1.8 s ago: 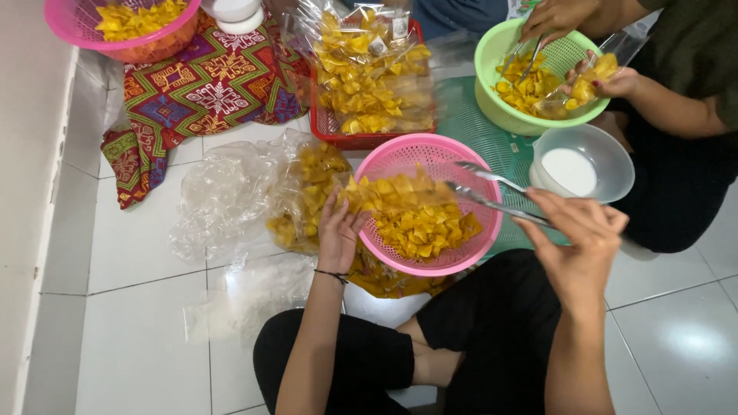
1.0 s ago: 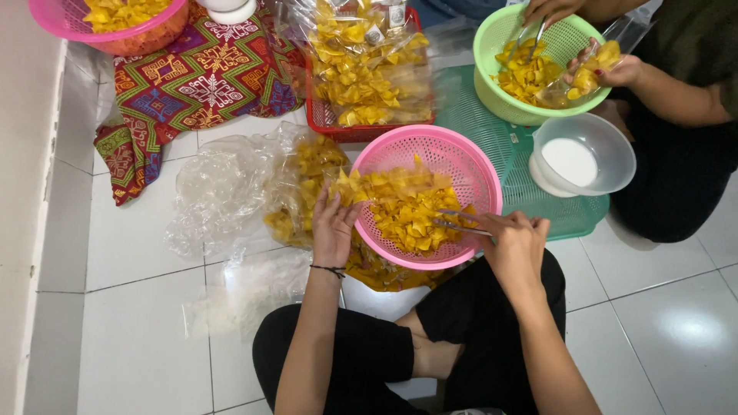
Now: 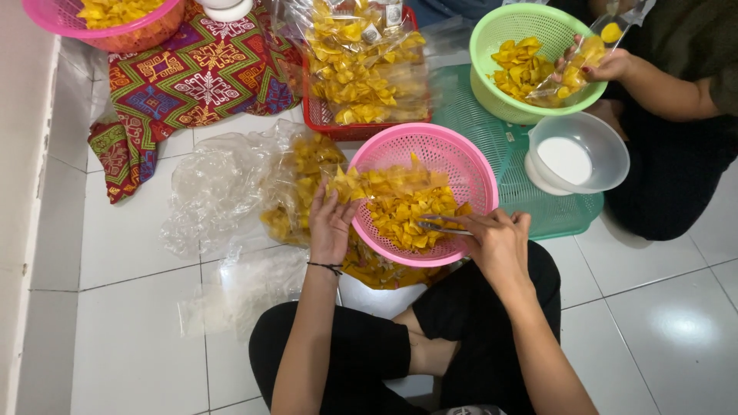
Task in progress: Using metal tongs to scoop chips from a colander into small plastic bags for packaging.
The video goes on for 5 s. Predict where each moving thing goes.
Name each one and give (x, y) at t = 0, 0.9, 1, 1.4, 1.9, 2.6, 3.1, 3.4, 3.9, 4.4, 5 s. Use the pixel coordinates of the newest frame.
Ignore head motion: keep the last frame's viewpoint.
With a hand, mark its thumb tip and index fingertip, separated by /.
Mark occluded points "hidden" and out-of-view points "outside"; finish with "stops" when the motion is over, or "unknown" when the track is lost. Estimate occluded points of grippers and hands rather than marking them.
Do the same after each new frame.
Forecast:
metal tongs: (454, 226) (451, 212) (452, 213) (457, 220) (455, 221) (546, 219) (490, 195) (452, 190) (443, 179) (530, 152) (505, 188)
small clear plastic bag with chips: (378, 182) (377, 182) (377, 183) (377, 182) (377, 182) (376, 181) (381, 185) (381, 190) (379, 190) (366, 173) (346, 150)
left hand: (333, 193)/(325, 179) (331, 193)/(324, 180) (331, 193)/(323, 179) (331, 192)/(323, 179) (331, 192)/(323, 178) (330, 194)/(321, 176) (336, 197)/(329, 177) (343, 195)/(338, 179) (347, 199)/(348, 186) (334, 197)/(337, 188) (328, 197)/(335, 191)
right hand: (460, 239)/(454, 222) (458, 226)/(456, 210) (464, 227)/(462, 213) (464, 235)/(461, 218) (464, 233)/(458, 220) (553, 244)/(574, 218) (513, 216)/(517, 189) (474, 194)/(474, 184) (469, 177)/(464, 172) (546, 174)/(561, 147) (523, 213)/(536, 181)

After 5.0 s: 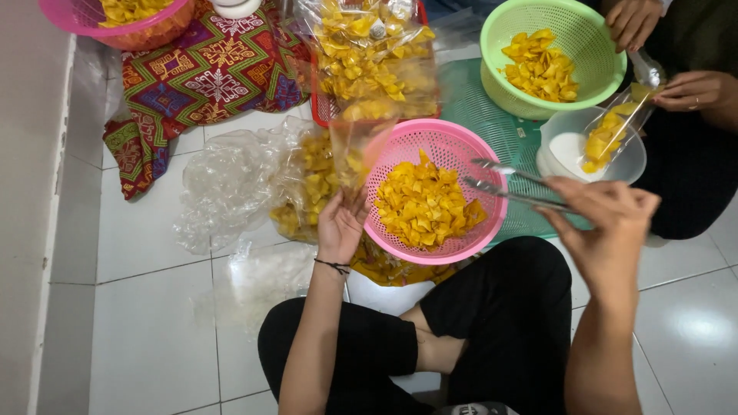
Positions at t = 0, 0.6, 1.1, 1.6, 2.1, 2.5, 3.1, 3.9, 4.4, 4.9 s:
metal tongs: (519, 187) (475, 220) (479, 220) (478, 219) (483, 221) (485, 228) (467, 223) (497, 205) (564, 195) (493, 191)
small clear plastic bag with chips: (359, 148) (373, 160) (372, 162) (372, 161) (373, 161) (373, 161) (374, 162) (379, 168) (384, 170) (395, 180)
left hand: (339, 194)/(346, 188) (339, 190)/(344, 186) (338, 190)/(342, 188) (340, 190)/(342, 186) (340, 189)/(340, 188) (340, 189)/(341, 187) (340, 190)/(341, 187) (342, 191)/(343, 184) (347, 191)/(344, 180) (357, 194)/(351, 170)
right hand: (536, 212)/(551, 179) (490, 235)/(484, 215) (493, 233)/(485, 216) (498, 231)/(493, 217) (499, 233)/(493, 218) (500, 241)/(488, 221) (480, 232)/(473, 217) (514, 222)/(513, 204) (579, 218)/(607, 197) (517, 208)/(524, 187)

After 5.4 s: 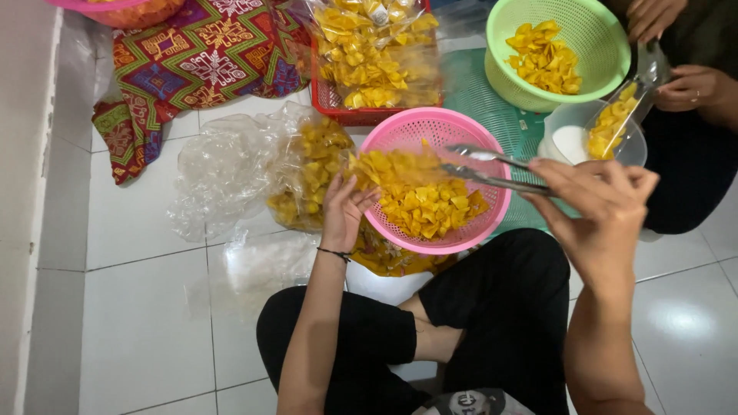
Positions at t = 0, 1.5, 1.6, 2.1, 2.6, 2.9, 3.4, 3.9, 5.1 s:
metal tongs: (498, 171) (464, 198) (465, 197) (469, 198) (568, 181) (518, 181) (463, 176) (569, 172) (457, 206)
small clear plastic bag with chips: (394, 167) (375, 160) (375, 160) (377, 159) (384, 162) (398, 169) (395, 175) (386, 162) (384, 162)
left hand: (353, 183)/(348, 164) (342, 179)/(341, 177) (343, 179)/(341, 177) (342, 179)/(340, 176) (346, 181)/(344, 171) (353, 184)/(348, 166) (360, 183)/(357, 166) (347, 182)/(345, 171) (344, 179)/(342, 171)
right hand: (521, 195)/(530, 164) (476, 210)/(474, 196) (479, 208)/(477, 195) (488, 209)/(486, 199) (575, 206)/(605, 183) (541, 202)/(555, 178) (489, 188)/(486, 170) (565, 206)/(595, 169) (473, 219)/(471, 203)

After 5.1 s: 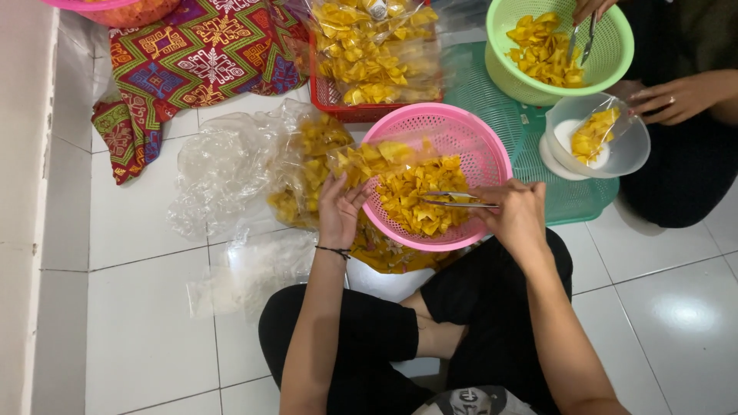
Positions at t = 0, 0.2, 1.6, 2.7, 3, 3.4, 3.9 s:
metal tongs: (458, 201) (470, 200) (482, 208) (464, 161) (446, 160) (568, 140) (464, 196)
small clear plastic bag with chips: (383, 157) (383, 156) (383, 157) (391, 167) (387, 173) (361, 147) (360, 152)
left hand: (342, 174)/(340, 166) (343, 175)/(341, 167) (343, 175)/(342, 167) (352, 182)/(359, 172) (354, 183)/(362, 175) (335, 177)/(340, 173) (331, 174)/(339, 171)
right hand: (473, 214)/(472, 198) (486, 215)/(482, 200) (499, 220)/(496, 207) (483, 171)/(479, 154) (479, 164)/(474, 146) (581, 173)/(608, 131) (476, 217)/(484, 192)

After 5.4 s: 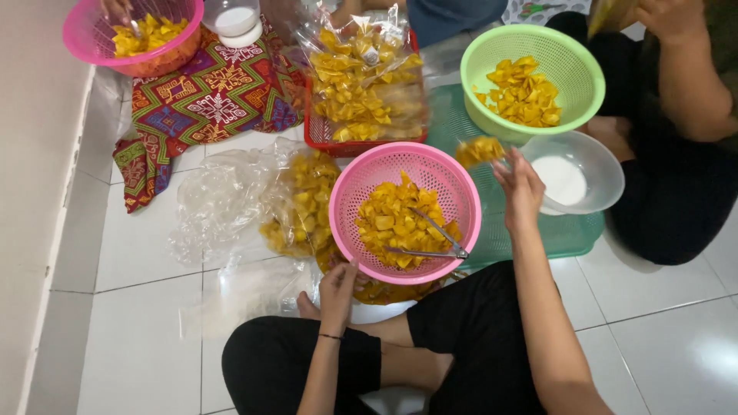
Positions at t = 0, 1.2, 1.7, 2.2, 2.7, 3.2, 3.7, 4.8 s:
stack of empty clear plastic bags: (247, 299) (247, 299) (247, 299) (273, 286) (274, 287) (264, 285) (265, 284) (248, 292)
left hand: (354, 264)/(363, 273) (319, 281)/(318, 286) (290, 296)/(280, 273) (298, 286)/(296, 280) (261, 289)/(264, 274) (246, 308)/(238, 307) (226, 304)/(222, 285) (198, 308)/(185, 299)
right hand: (519, 161)/(512, 151) (451, 124)/(448, 114) (499, 217)/(496, 211) (490, 226)/(488, 222) (405, 343)/(402, 335) (389, 341)/(391, 335) (350, 329)/(343, 318) (261, 303)/(260, 300)

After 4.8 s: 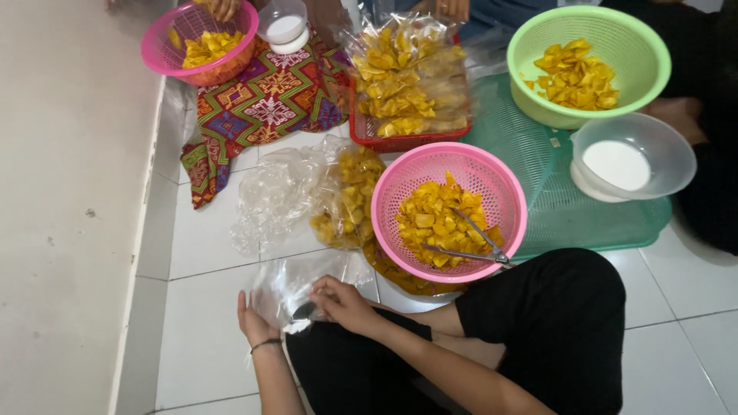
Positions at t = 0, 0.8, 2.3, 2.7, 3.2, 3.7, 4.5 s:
stack of empty clear plastic bags: (302, 288) (317, 274) (328, 297) stops
single empty clear plastic bag: hidden (340, 335) (448, 350) (462, 369) (443, 385) (435, 366) (415, 295)
left hand: (257, 301)/(245, 291) (285, 287)/(284, 290) (461, 355)/(452, 350) (449, 376)/(446, 359) (435, 414)/(452, 386) (380, 372)/(384, 364) (375, 264)/(372, 222)
right hand: (314, 299)/(313, 296) (362, 359)/(360, 359) (469, 353)/(460, 341) (486, 363)/(472, 338) (475, 407)/(464, 403) (524, 387)/(522, 388) (470, 352)/(445, 324)

